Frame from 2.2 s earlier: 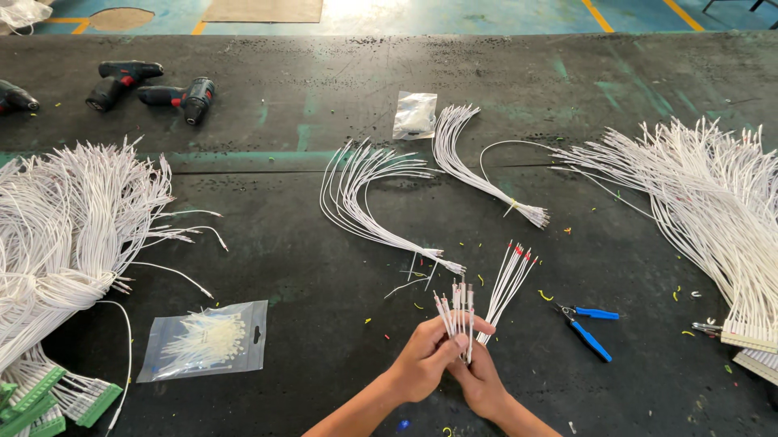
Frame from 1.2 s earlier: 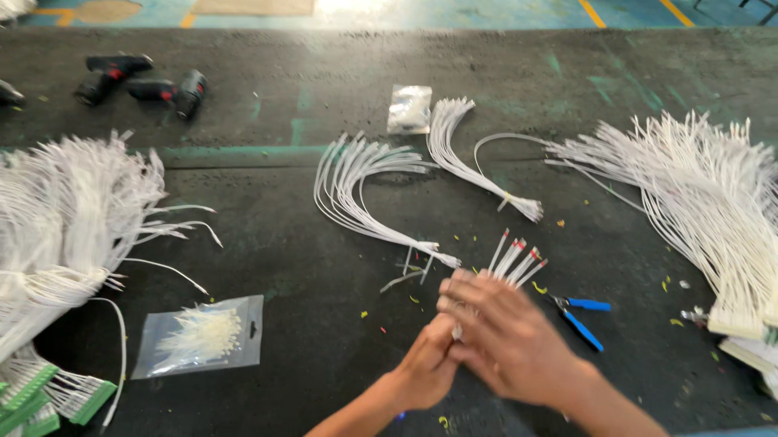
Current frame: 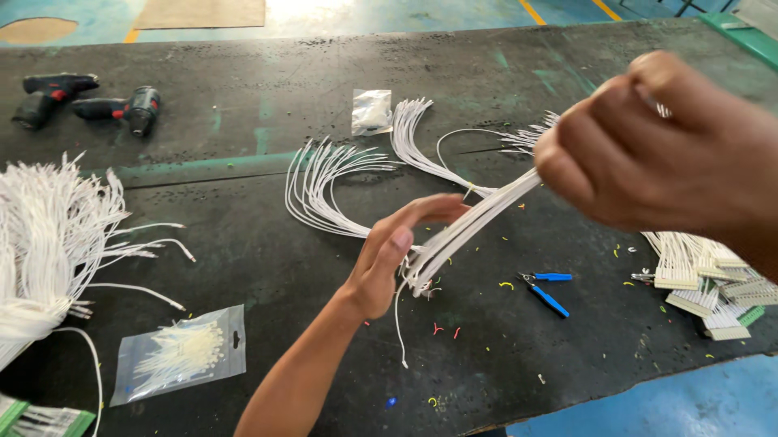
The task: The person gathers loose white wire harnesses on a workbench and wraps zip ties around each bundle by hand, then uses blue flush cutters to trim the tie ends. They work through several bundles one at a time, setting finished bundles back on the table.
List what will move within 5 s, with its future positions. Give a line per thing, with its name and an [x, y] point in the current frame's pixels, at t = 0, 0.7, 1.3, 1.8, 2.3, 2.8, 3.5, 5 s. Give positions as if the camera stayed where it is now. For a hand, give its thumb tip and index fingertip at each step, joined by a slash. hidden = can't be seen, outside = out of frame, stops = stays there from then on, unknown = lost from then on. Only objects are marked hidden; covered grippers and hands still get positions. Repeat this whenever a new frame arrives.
bundle of white wires with red tips: [480, 216] [509, 141] [488, 172] [532, 188] [504, 294] [491, 302] [495, 291] [501, 294]
left hand: [418, 230]/[456, 208] [398, 284]/[410, 280] [374, 232]/[407, 198] [411, 308]/[406, 315] [379, 352]/[370, 354] [383, 359]/[373, 359] [370, 292]/[389, 287] [385, 331]/[383, 320]
right hand: [569, 121]/[593, 122] [630, 26]/[639, 26] [619, 46]/[621, 47] [654, 81]/[659, 81] [572, 210]/[557, 185] [405, 362]/[388, 330] [382, 339]/[379, 321] [410, 317]/[410, 324]

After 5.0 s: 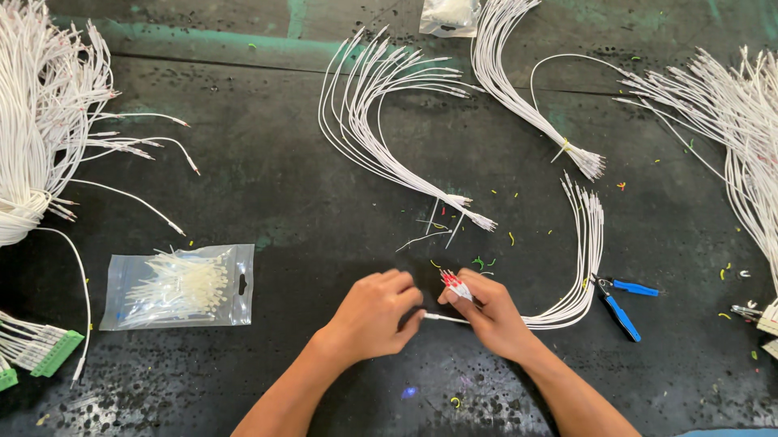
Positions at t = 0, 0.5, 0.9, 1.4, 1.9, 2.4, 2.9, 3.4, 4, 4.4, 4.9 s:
bundle of white wires with red tips: [574, 303] [573, 305] [573, 305] [576, 301] [581, 295] [625, 305] [613, 301] [608, 300] [565, 291] stops
single white wire with red tip: hidden [439, 296] [440, 295] [489, 308] [529, 298] [519, 271] [516, 267] [482, 269] [525, 292] [528, 293] hidden
left hand: [417, 310]/[417, 298] [422, 295]/[422, 290] [421, 294]/[420, 290] [416, 296]/[412, 294] [409, 291]/[407, 289] [391, 276]/[386, 278] [381, 274]/[377, 275] [391, 274]/[387, 275] [414, 287]/[412, 284] [421, 290]/[419, 287] [420, 297]/[422, 291]
right hand: [448, 296]/[446, 303] [449, 299]/[449, 305] [459, 306]/[442, 301] [483, 273]/[474, 271] [487, 330]/[480, 311] outside [704, 321]/[696, 306] [494, 274]/[496, 265] [436, 288]/[435, 289] [441, 291]/[443, 296] [441, 296]/[439, 290]

